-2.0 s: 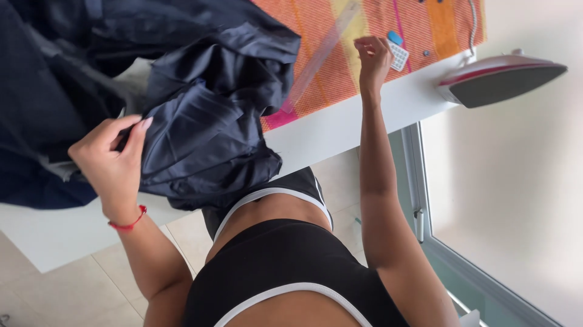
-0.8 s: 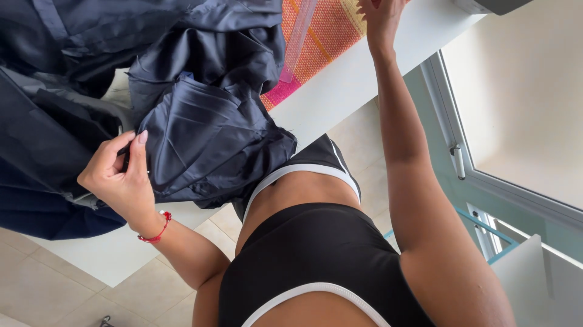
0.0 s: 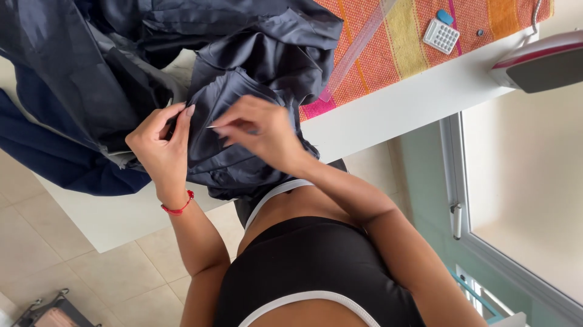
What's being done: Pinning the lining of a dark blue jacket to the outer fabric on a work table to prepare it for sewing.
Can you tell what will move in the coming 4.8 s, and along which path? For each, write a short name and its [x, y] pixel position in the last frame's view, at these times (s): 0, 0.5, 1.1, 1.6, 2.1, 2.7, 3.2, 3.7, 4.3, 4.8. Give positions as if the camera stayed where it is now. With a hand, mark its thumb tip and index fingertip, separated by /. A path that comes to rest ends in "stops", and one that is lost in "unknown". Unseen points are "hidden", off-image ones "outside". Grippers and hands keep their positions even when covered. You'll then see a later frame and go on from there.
dark blue jacket with satin lining: [169, 86] [173, 85] [137, 89] [141, 103] [145, 103] [134, 92] [143, 89] [151, 84] [148, 81] [214, 83]
sewing pin: [210, 127] [204, 117] [200, 117] hidden hidden hidden hidden hidden hidden hidden
left hand: [190, 105]/[187, 106] [197, 106]/[198, 107] [189, 107]/[187, 101] [188, 114]/[181, 104] [180, 123]/[178, 109] [173, 118]/[161, 99] [197, 92]/[194, 86] [190, 93]/[192, 88] [189, 85]/[187, 82] [193, 81]/[191, 87]
right hand: [222, 127]/[220, 122] [209, 120]/[215, 98] [204, 121]/[215, 103] [213, 111]/[216, 79] [213, 103]/[209, 92] [194, 88]/[199, 89] [198, 78]/[203, 80] [198, 78]/[198, 80] [197, 73]/[197, 75] [338, 56]/[342, 53]

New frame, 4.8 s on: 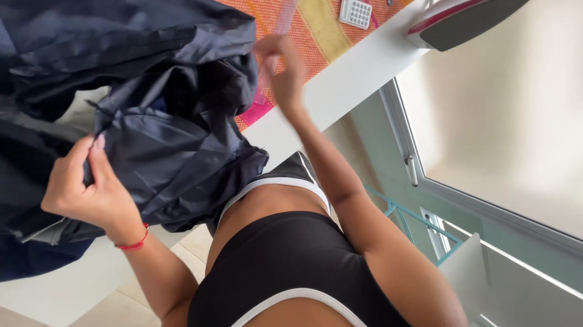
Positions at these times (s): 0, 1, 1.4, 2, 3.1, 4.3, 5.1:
dark blue jacket with satin lining: [118, 123] [49, 141] [45, 137] [45, 139] [50, 135] [50, 130] [41, 138]
left hand: [91, 127]/[91, 135] [85, 129]/[83, 131] [81, 131]/[80, 128] [91, 138]/[88, 132] [82, 151]/[69, 136] [114, 129]/[107, 132] [117, 133]/[109, 129]
right hand: [254, 55]/[257, 52] [173, 108]/[177, 104] [107, 135]/[101, 129] [106, 146]/[128, 127] [122, 128]/[128, 120] [129, 129]/[140, 126] [122, 130]/[136, 130]

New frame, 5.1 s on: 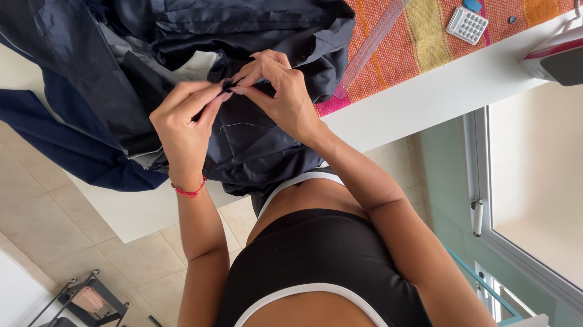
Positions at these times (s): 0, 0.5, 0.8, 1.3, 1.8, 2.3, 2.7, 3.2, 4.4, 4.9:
dark blue jacket with satin lining: [178, 77] [178, 81] [179, 85] [178, 84] [175, 84] [170, 80] [175, 80] [179, 80] [243, 81] [241, 83]
left hand: [227, 89]/[223, 84] [227, 97]/[223, 92] [223, 98]/[224, 95] [226, 101]/[223, 99] [226, 99]/[224, 95] [233, 111]/[208, 86] [231, 98]/[227, 96] [227, 95]/[223, 96] [190, 92]/[188, 94] [197, 81]/[195, 82]
right hand: [233, 86]/[243, 89] [239, 94]/[246, 93] [233, 106]/[238, 89] [235, 101]/[229, 93] [234, 95]/[233, 92] [235, 99]/[230, 96] [234, 99]/[233, 95] [234, 98]/[233, 90] outside [430, 35]/[431, 30]

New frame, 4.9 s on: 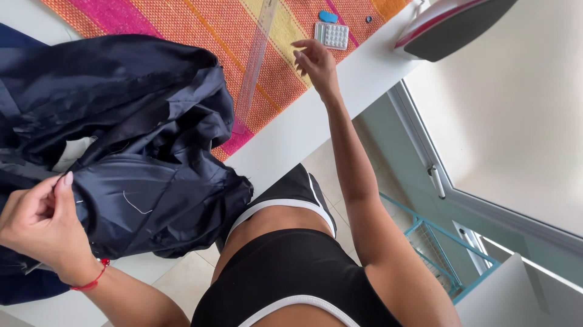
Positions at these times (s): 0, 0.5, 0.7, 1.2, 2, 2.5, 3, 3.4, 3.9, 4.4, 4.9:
dark blue jacket with satin lining: [118, 154] [116, 156] [122, 155] [124, 155] [55, 180] [37, 182] [34, 181] [35, 182] [36, 187] [34, 185] [42, 183]
sewing pin: [79, 202] [85, 194] [89, 193] [92, 192] [83, 197] [76, 201] hidden hidden hidden [79, 208] [75, 221]
sewing pin: hidden hidden hidden hidden hidden [74, 183] [79, 181] [91, 174] [85, 187] [85, 187] [87, 193]
left hand: [64, 170]/[59, 173] [72, 162]/[70, 167] [77, 160]/[74, 166] [80, 159]/[77, 164] [59, 164]/[59, 173] [61, 168]/[60, 171] [66, 171]/[63, 173] [73, 174]/[72, 176] [70, 174]/[67, 177] [71, 175]/[69, 179] [81, 177]/[91, 182]
right hand: [296, 51]/[295, 47] [287, 81]/[282, 74] [310, 75]/[308, 69] [327, 68]/[337, 61] [286, 85]/[288, 66] [96, 177]/[97, 171] [89, 186]/[97, 184] [99, 177]/[105, 177] [95, 188]/[100, 190] [91, 195]/[96, 192] [91, 193]/[98, 192]

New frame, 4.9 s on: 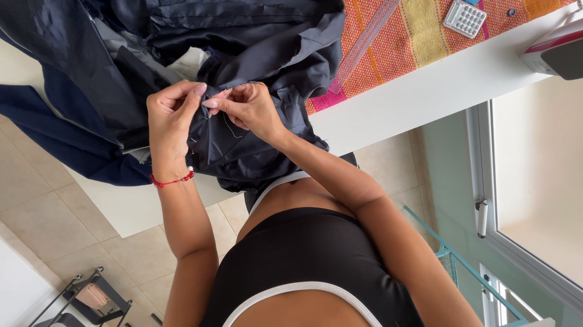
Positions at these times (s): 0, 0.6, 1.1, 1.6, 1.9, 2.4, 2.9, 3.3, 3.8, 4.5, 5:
dark blue jacket with satin lining: [173, 77] [172, 77] [177, 78] [177, 82] [170, 74] [158, 76] [156, 65] [150, 61] [156, 60] [160, 68] [157, 69]
sewing pin: [194, 120] [187, 133] [186, 131] hidden hidden hidden hidden hidden hidden hidden hidden
sewing pin: [204, 101] [199, 84] [199, 83] hidden hidden hidden hidden hidden hidden hidden hidden
loose white thread: [231, 131] [231, 131] [271, 192] hidden hidden hidden hidden hidden hidden hidden hidden
left hand: [204, 84]/[209, 92] [191, 73]/[197, 77] [188, 68]/[195, 76] [138, 58]/[149, 61] [156, 76]/[166, 82] [179, 71]/[177, 73] [193, 66]/[179, 74] [188, 60]/[178, 61] [201, 66]/[174, 34] [218, 70]/[211, 71] [215, 76]/[211, 74]
right hand: [208, 102]/[212, 103] [230, 114]/[239, 102] [252, 172]/[266, 180] [254, 56]/[258, 53] [262, 65]/[269, 59] [217, 60]/[222, 56] [213, 40]/[229, 31] [225, 52]/[240, 43] [230, 54]/[248, 54] [228, 71]/[222, 42] [236, 72]/[239, 69]

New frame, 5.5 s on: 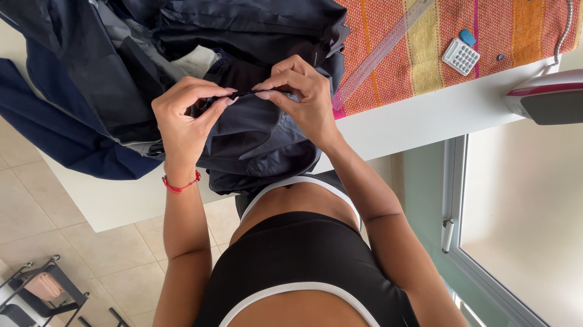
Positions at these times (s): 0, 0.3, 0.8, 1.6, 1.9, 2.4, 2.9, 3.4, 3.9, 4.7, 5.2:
dark blue jacket with satin lining: [178, 77] [176, 77] [177, 75] [189, 65] [231, 68] [245, 74] [239, 76] [248, 82] [217, 68] [162, 95] [160, 89]
left hand: [234, 93]/[231, 91] [246, 98]/[237, 83] [242, 85]/[239, 86] [244, 78]/[239, 79] [240, 72]/[233, 77] [211, 81]/[205, 81] [201, 85]/[193, 84] [220, 86]/[214, 84] [227, 79]/[223, 82] [221, 87]/[223, 84] [223, 86]/[222, 80]
right hand: [257, 92]/[256, 86] [264, 87]/[257, 83] [258, 79]/[258, 68] [409, 82]/[427, 75] [469, 63]/[498, 52] outside/[494, 7] [437, 21]/[448, 18] [456, 20]/[463, 16] [452, 33]/[450, 38] [334, 280]/[362, 300] outside

